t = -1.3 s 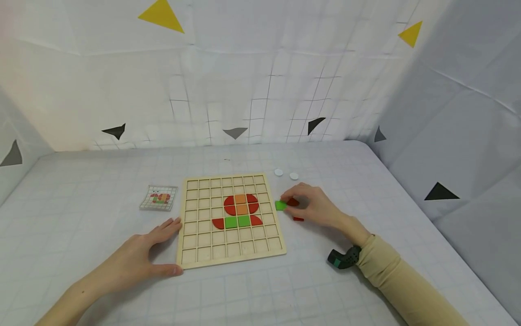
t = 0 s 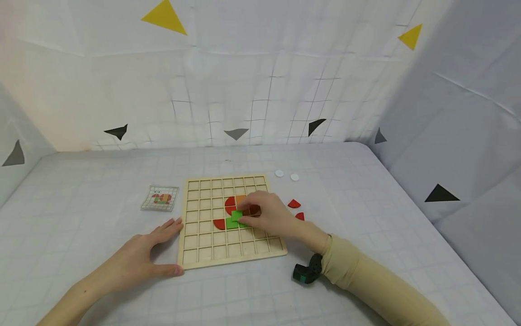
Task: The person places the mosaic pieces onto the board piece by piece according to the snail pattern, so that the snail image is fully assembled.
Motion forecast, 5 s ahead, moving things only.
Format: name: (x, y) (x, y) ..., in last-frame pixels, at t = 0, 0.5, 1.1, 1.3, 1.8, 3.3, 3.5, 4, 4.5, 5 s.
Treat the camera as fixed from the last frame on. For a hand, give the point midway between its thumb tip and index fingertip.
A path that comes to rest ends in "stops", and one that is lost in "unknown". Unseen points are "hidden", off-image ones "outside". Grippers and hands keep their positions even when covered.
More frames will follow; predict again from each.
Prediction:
green square tile: (237, 216) (224, 213) (218, 213) stops
red quarter-circle tile: (294, 204) (294, 204) (294, 204) (294, 204) (294, 204) (292, 204) (292, 205) (292, 202) (289, 202) (284, 198)
right hand: (243, 216) (229, 213) (224, 212) (225, 213) (227, 210) (300, 203) (299, 204) (301, 200) (297, 202) (289, 200)

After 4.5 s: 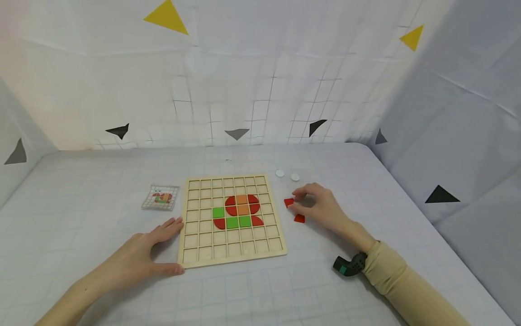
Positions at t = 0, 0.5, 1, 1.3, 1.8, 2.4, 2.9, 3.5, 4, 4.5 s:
red quarter-circle tile: (289, 202) (285, 199) (281, 197) (264, 198) (231, 198) (218, 201) stops
right hand: (297, 202) (290, 200) (284, 198) (266, 199) (233, 201) (221, 199) (221, 200) (232, 198) (284, 207) (304, 217)

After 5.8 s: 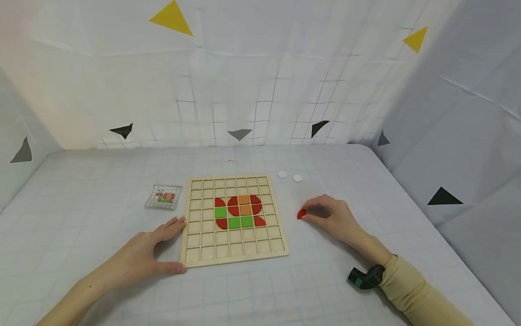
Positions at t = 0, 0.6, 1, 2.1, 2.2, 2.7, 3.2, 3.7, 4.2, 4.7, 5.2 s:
red quarter-circle tile: (301, 214) (280, 209) (245, 207) (210, 203) stops
right hand: (309, 214) (287, 210) (251, 207) (216, 201) (216, 202) (216, 202) (247, 189) (286, 174) stops

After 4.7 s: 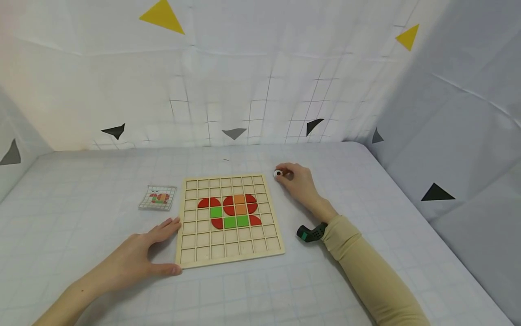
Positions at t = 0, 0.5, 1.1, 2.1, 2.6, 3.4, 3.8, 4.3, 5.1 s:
white round eye piece: (278, 173) (278, 174) (277, 174) (230, 186) (216, 191) stops
right hand: (281, 173) (282, 173) (281, 174) (234, 187) (219, 191) (227, 188) (275, 180) (295, 177) (295, 179)

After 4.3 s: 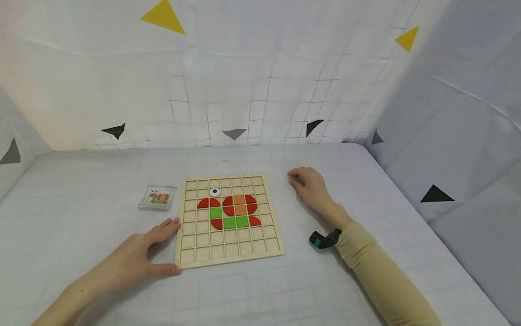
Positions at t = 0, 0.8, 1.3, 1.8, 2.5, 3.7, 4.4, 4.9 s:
white round eye piece: (292, 177) (287, 181) (284, 180) (281, 177) (220, 182) (203, 193) stops
right hand: (294, 177) (295, 180) (291, 181) (286, 178) (224, 183) (211, 192) (291, 184) (321, 190)

